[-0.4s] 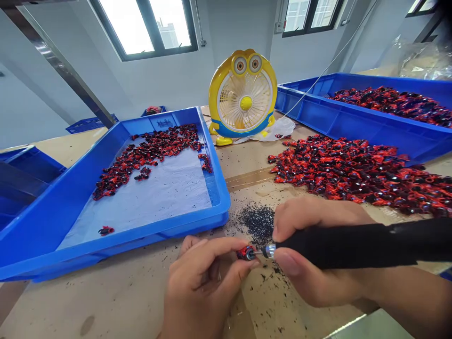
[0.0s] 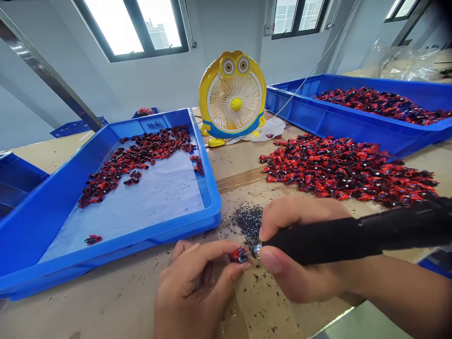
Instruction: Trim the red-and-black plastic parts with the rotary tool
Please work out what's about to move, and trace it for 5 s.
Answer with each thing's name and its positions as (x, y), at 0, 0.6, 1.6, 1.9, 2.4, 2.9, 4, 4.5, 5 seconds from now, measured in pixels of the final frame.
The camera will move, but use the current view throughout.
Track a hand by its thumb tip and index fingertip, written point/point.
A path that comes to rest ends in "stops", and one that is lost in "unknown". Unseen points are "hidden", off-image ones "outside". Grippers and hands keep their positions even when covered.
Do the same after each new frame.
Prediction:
black rotary tool: (350, 238) (346, 242) (353, 236) (354, 241) (351, 240) (346, 241) (327, 250) (327, 256) (327, 261)
red-and-black plastic part: (239, 255) (235, 253) (239, 256) (240, 259) (239, 261) (234, 259) (229, 254) (233, 258) (230, 255)
left hand: (227, 255)/(236, 250) (230, 252)/(238, 250) (237, 256)/(241, 248) (238, 258)/(242, 251) (246, 261)/(238, 256) (243, 257)/(236, 237) (244, 250)/(235, 248) (239, 247)/(238, 249) (227, 247)/(232, 248)
right hand: (252, 245)/(262, 244) (253, 246)/(264, 247) (308, 246)/(294, 233) (308, 255)/(295, 238) (300, 253)/(295, 236) (293, 252)/(288, 235) (293, 260)/(290, 238) unknown

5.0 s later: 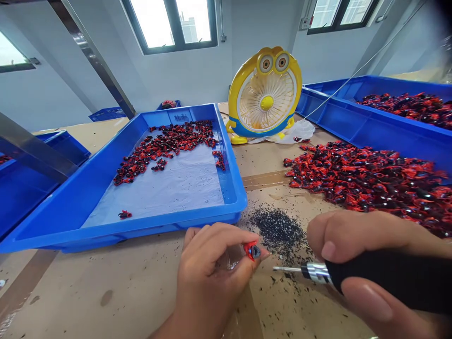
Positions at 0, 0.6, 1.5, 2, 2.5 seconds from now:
black rotary tool: (385, 278) (391, 282) (392, 271) (393, 270) outside
red-and-black plastic part: (253, 251) (250, 249) (258, 254) (260, 255) (263, 249)
left hand: (249, 243)/(257, 244) (254, 247)/(254, 243) (260, 251)/(265, 241) (252, 249)/(270, 243) (256, 255)/(259, 249)
right hand: (328, 282)/(330, 265) (311, 296)/(322, 254) (368, 278)/(334, 251) (345, 274)/(330, 249) (359, 188)/(340, 197)

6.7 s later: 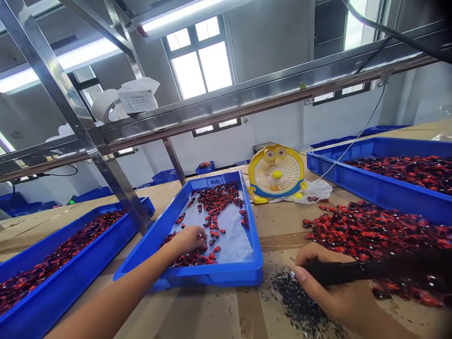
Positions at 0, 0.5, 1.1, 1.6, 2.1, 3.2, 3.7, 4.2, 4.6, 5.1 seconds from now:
black rotary tool: (367, 269) (376, 295) (352, 308) (332, 296) hidden (329, 323) (325, 319) (326, 320) (322, 319) (328, 324)
red-and-black plastic part: hidden (229, 250) (275, 314) (274, 320) (277, 323) (282, 330) stops
left hand: (209, 243)/(208, 236) (231, 252)/(232, 245) (277, 318)/(280, 304) (281, 334)/(275, 308) (284, 332)/(279, 315) (286, 335)/(282, 322) stops
right hand: (294, 265)/(300, 275) (312, 278)/(317, 282) (328, 302)/(324, 301) (330, 295)/(328, 289) unknown

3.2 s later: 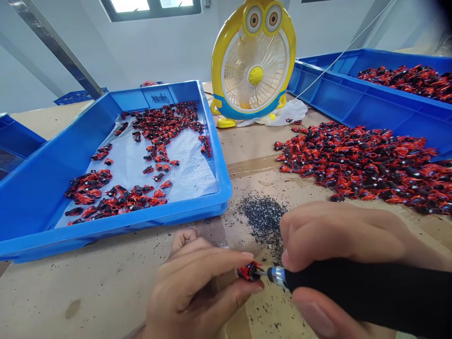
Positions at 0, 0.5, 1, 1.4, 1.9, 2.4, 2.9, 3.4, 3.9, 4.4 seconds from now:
black rotary tool: (364, 290) (364, 290) (359, 288) (354, 289) (352, 286) (363, 282) hidden hidden (374, 291) (360, 290)
right hand: (279, 277)/(297, 280) (281, 272)/(295, 272) (276, 279)/(290, 270) (279, 276)/(289, 274) (274, 281)/(292, 275) (297, 273)/(298, 261) unknown

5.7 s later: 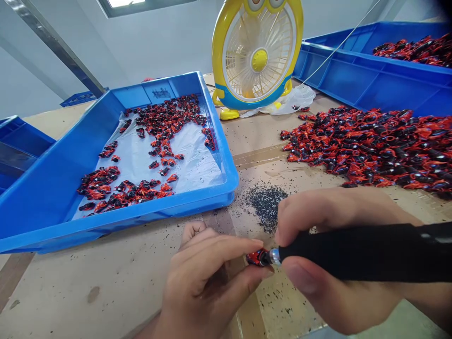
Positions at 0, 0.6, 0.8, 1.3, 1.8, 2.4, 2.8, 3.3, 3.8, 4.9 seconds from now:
black rotary tool: (364, 253) (366, 245) (369, 247) (377, 249) (377, 250) hidden hidden hidden hidden hidden
red-and-black plastic part: (258, 257) (258, 259) (257, 258) (257, 259) (260, 260) (255, 257) (254, 258) (246, 247) (245, 242) (253, 247)
left hand: (266, 257)/(263, 250) (262, 258)/(263, 249) (261, 260)/(261, 249) (261, 261)/(259, 247) (262, 265)/(264, 252) (257, 261)/(259, 251) (255, 260)/(255, 246) (244, 251)/(248, 240) (240, 242)/(244, 237) (249, 245)/(257, 238)
right hand: (267, 258)/(285, 250) (275, 235)/(290, 239) (275, 247)/(294, 240) (293, 218)/(310, 230) (288, 244)/(294, 240) unknown

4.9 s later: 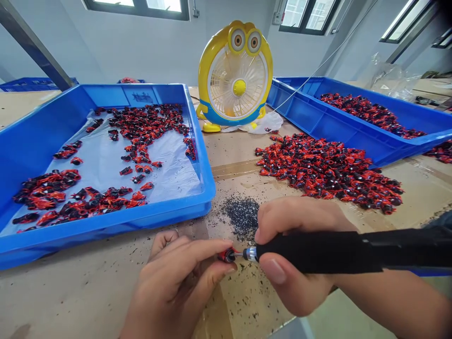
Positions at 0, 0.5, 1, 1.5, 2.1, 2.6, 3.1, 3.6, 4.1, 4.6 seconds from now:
black rotary tool: (346, 252) (341, 251) (344, 241) (345, 250) (343, 253) (345, 264) (346, 265) (343, 252) (354, 244) (360, 238)
red-and-black plastic part: (227, 255) (231, 259) (229, 259) (229, 260) (229, 264) (229, 264) (227, 260) (223, 254) (221, 254) (219, 253)
left hand: (223, 254)/(230, 246) (219, 257)/(230, 248) (219, 259)/(228, 252) (218, 259)/(228, 252) (217, 265)/(227, 260) (224, 270)/(230, 255) (220, 265)/(234, 251) (216, 260)/(227, 246) (217, 258)/(224, 246) (209, 255)/(223, 243)
right hand: (252, 251)/(260, 245) (250, 249)/(260, 253) (248, 245)/(259, 250) (246, 249)/(260, 253) (244, 258)/(256, 254) (245, 277)/(262, 261) (247, 262)/(256, 259) (254, 257)/(265, 250) (298, 245)/(295, 240) (298, 238)/(291, 236)

